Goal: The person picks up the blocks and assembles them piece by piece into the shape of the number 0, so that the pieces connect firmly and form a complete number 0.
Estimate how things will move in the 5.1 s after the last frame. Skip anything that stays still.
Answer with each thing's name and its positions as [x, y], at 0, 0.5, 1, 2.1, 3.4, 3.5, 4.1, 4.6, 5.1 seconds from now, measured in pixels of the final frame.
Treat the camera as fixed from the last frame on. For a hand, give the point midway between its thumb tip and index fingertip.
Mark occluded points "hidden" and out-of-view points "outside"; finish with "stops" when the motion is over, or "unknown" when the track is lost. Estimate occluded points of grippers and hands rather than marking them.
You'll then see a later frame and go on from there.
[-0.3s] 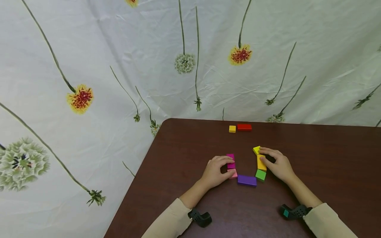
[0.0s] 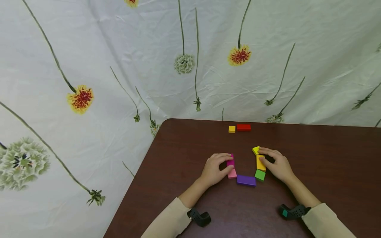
small orange-yellow square block: [232, 129] [232, 129] [232, 129] [233, 148] stops
left hand: [226, 162] [220, 130] [225, 128] [224, 147] [224, 148] [225, 150] stops
right hand: [251, 155] [251, 155] [251, 155] [251, 155] [251, 155] [251, 154] [251, 155] [251, 154] [250, 143]

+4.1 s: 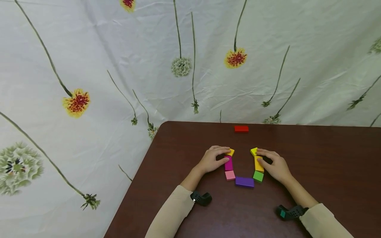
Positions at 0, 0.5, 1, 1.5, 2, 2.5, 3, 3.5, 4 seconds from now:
red rectangular block: [242, 129] [242, 129] [242, 129] [242, 129] [241, 129] [241, 131] [245, 133] [241, 143] hidden
right hand: [249, 156] [249, 156] [247, 145] [239, 131] [238, 129] [237, 132] [241, 135] [237, 143] unknown

